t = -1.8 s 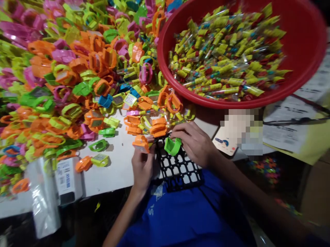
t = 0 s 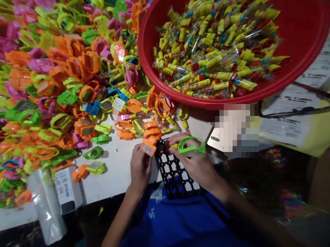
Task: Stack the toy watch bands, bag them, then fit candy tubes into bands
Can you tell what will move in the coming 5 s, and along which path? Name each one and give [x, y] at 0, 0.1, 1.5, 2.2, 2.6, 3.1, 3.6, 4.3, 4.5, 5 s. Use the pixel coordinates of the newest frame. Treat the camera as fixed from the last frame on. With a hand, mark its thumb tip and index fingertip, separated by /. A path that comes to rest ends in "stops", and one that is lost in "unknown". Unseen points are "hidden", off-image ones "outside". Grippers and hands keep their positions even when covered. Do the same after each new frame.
black plastic grid tray: [177, 172] [177, 172] [176, 165] [176, 166] [176, 164] [176, 165] [177, 164] [181, 166] [179, 169] [177, 175]
orange toy watch with candy tube: [149, 147] [150, 148] [136, 148] [134, 147] [135, 147] [138, 145] [138, 144] [148, 142] [150, 142] [151, 144]
green toy watch with candy tube: [191, 145] [182, 146] [144, 145] [143, 145] [144, 144] [147, 142] [147, 141] [158, 137] [161, 138] [162, 138]
left hand: [151, 152]/[153, 146] [151, 153]/[153, 146] [151, 151]/[142, 143] [150, 151]/[142, 144] [150, 151]/[142, 143] [151, 150]/[145, 145] [151, 149]/[144, 141] [154, 148]/[152, 144] stops
right hand: [173, 146]/[168, 148] [170, 145]/[163, 146] [233, 129]/[234, 110] [255, 127]/[246, 113] [255, 126]/[247, 114] [255, 126]/[248, 115] [245, 135]/[242, 120] [213, 136]/[242, 117] [207, 134]/[241, 116] [211, 140]/[242, 117]

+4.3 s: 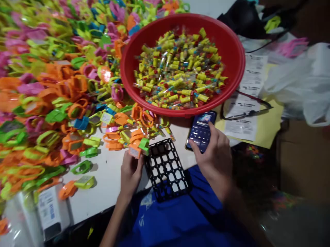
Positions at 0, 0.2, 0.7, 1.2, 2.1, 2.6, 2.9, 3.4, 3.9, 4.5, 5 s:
black plastic grid tray: [166, 169] [164, 173] [161, 178] [159, 179] [154, 182] [151, 182] [155, 184] [154, 183] [157, 185] stops
orange toy watch with candy tube: [135, 150] [137, 150] [137, 152] [137, 155] [135, 161] [134, 164] stops
green toy watch with candy tube: [144, 145] [147, 146] [147, 145] [146, 147] [146, 155] [145, 156] [144, 154] [141, 157] stops
yellow toy watch with candy tube: hidden hidden hidden hidden [164, 145] [156, 152] [151, 150] [148, 154] stops
orange toy watch with candy tube: hidden hidden [145, 120] [145, 120] [145, 120] [145, 120] [145, 120] [154, 123] [165, 147] [158, 154] [155, 151]
left hand: [141, 155]/[140, 152] [141, 156]/[142, 151] [139, 159]/[140, 153] [144, 163]/[141, 155] [139, 163]/[141, 159] [137, 164]/[141, 159] [139, 162]/[141, 160] [135, 167]/[140, 165] [136, 166]/[140, 164] stops
right hand: [189, 139]/[208, 122] [184, 139]/[207, 121] [190, 143]/[209, 122] [168, 141]/[170, 126] [152, 154]/[150, 152] [157, 155]/[145, 156] [152, 154]/[144, 152] [155, 141]/[158, 136] [156, 150]/[156, 148] [158, 154]/[153, 154] [160, 151]/[150, 151]

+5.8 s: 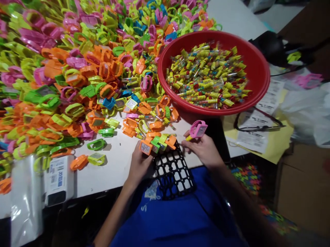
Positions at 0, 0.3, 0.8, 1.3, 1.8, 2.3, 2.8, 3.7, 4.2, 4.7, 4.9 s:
black plastic grid tray: [173, 172] [173, 170] [168, 169] [179, 172] [188, 176] [179, 176] [167, 179] [168, 178] [169, 180] [163, 179] [163, 179]
green toy watch with candy tube: [156, 144] [156, 143] [154, 142] [161, 140] hidden hidden hidden [151, 143] [152, 142] [147, 142] [147, 142]
yellow toy watch with candy tube: [163, 141] [163, 140] [162, 140] [168, 139] [166, 138] [164, 138] [161, 140] [160, 138] [160, 138] [156, 139] [156, 139]
orange toy watch with candy tube: [171, 141] [172, 141] [171, 140] [173, 138] [173, 138] [172, 137] [170, 139] [169, 135] [168, 136] [164, 137] [164, 137]
pink toy watch with candy tube: [198, 129] [188, 135] [179, 140] [180, 139] [180, 137] [180, 137] [177, 139] [177, 135] [175, 135] [171, 137] [171, 137]
orange toy watch with candy tube: hidden hidden hidden hidden hidden hidden hidden [125, 131] [125, 131] [125, 131] [118, 131]
orange toy watch with candy tube: hidden hidden hidden hidden hidden hidden hidden [173, 115] [173, 115] [173, 115] [183, 115]
left hand: [155, 150]/[154, 148] [156, 150]/[155, 149] [156, 151]/[155, 151] [151, 153]/[141, 133] [174, 145]/[175, 131] [166, 145]/[168, 125] [165, 147]/[165, 132] [151, 149]/[155, 145] [151, 150]/[155, 146] [142, 143]/[142, 136] [133, 139]/[131, 138]
right hand: [181, 140]/[184, 134] [179, 139]/[178, 139] [182, 147]/[173, 140] [173, 147]/[172, 132] [170, 145]/[169, 137] [170, 144]/[168, 131] [173, 141]/[171, 140] [178, 137]/[170, 134] [180, 137]/[171, 135] [184, 133]/[177, 130] [198, 132]/[195, 132]

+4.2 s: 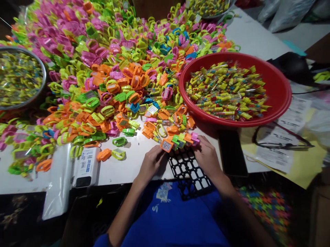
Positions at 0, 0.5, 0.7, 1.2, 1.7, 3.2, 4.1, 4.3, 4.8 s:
orange toy watch with candy tube: [167, 145] [159, 143] stops
green toy watch with candy tube: [176, 141] [169, 140] stops
orange toy watch with candy tube: [148, 132] [148, 132] [141, 131] [134, 142] [162, 167] [169, 157] [161, 154] stops
orange toy watch with candy tube: [190, 122] [190, 122] [200, 123] [228, 160] [190, 163] [178, 154] [170, 154] stops
orange toy watch band: hidden hidden hidden hidden hidden [191, 122] [213, 135] [216, 139] [196, 123]
orange toy watch with candy tube: hidden hidden hidden hidden hidden [149, 126] [149, 126] [144, 130] [141, 128]
left hand: [166, 152]/[171, 149] [159, 145]/[159, 138] [151, 140]/[149, 139] [145, 153]/[134, 146] [168, 168]/[166, 163] [170, 161]/[172, 157] [155, 141]/[159, 135] [154, 140]/[151, 144] [145, 145]/[144, 139]
right hand: [195, 144]/[187, 140] [199, 140]/[192, 137] [214, 140]/[211, 140] [198, 162]/[197, 159] [180, 162]/[178, 158] [187, 157]/[180, 154] [216, 141]/[211, 135] [213, 143]/[212, 140] [207, 143]/[219, 127]

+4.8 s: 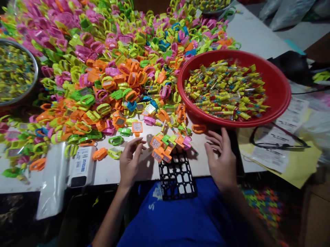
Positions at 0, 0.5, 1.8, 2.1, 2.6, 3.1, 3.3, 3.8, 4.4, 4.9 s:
black plastic grid tray: [177, 175] [177, 175] hidden hidden [176, 180] [176, 182] [181, 180] stops
orange toy watch with candy tube: [137, 128] [120, 186] [169, 181] [169, 179] [170, 177] [168, 176] [176, 175] [196, 160] [186, 159] [182, 156]
orange toy watch with candy tube: hidden [210, 142] [176, 156] [176, 155] stops
left hand: [142, 145]/[141, 139] [140, 173]/[138, 172] [171, 182]/[173, 172] [171, 181]/[173, 172] [170, 179]/[171, 170] [168, 180]/[171, 170] [170, 179]/[174, 172] [170, 169]/[173, 159] [173, 162]/[177, 149] [173, 161]/[177, 149]
right hand: [205, 143]/[217, 127] [199, 150]/[200, 147] [177, 161]/[170, 157] [176, 159]/[170, 154] [177, 160]/[171, 152] [182, 164]/[178, 155] [179, 185]/[175, 174] [185, 160]/[185, 155] [185, 158]/[180, 156] [184, 158]/[176, 153]

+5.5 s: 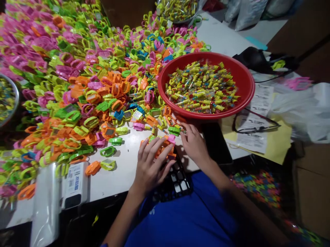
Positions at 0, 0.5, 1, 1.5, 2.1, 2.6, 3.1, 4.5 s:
orange toy watch with candy tube: hidden [191, 130] [183, 149] [185, 154] [177, 155] [181, 149] stops
green toy watch with candy tube: [174, 130] [174, 130] [174, 130] [174, 130] [174, 130] [174, 130] hidden [148, 110]
left hand: [172, 159]/[172, 146] [172, 159]/[173, 147] [169, 160]/[173, 147] [170, 160]/[172, 148] [171, 160]/[171, 147] [156, 143]/[165, 132] [175, 131]/[176, 128] [149, 116]/[151, 118]
right hand: [182, 133]/[180, 124] [188, 141]/[185, 139] [180, 155]/[176, 152] [182, 156]/[177, 154] [178, 155]/[175, 154] [214, 129]/[203, 126] [198, 108]/[200, 107] [171, 227]/[170, 237]

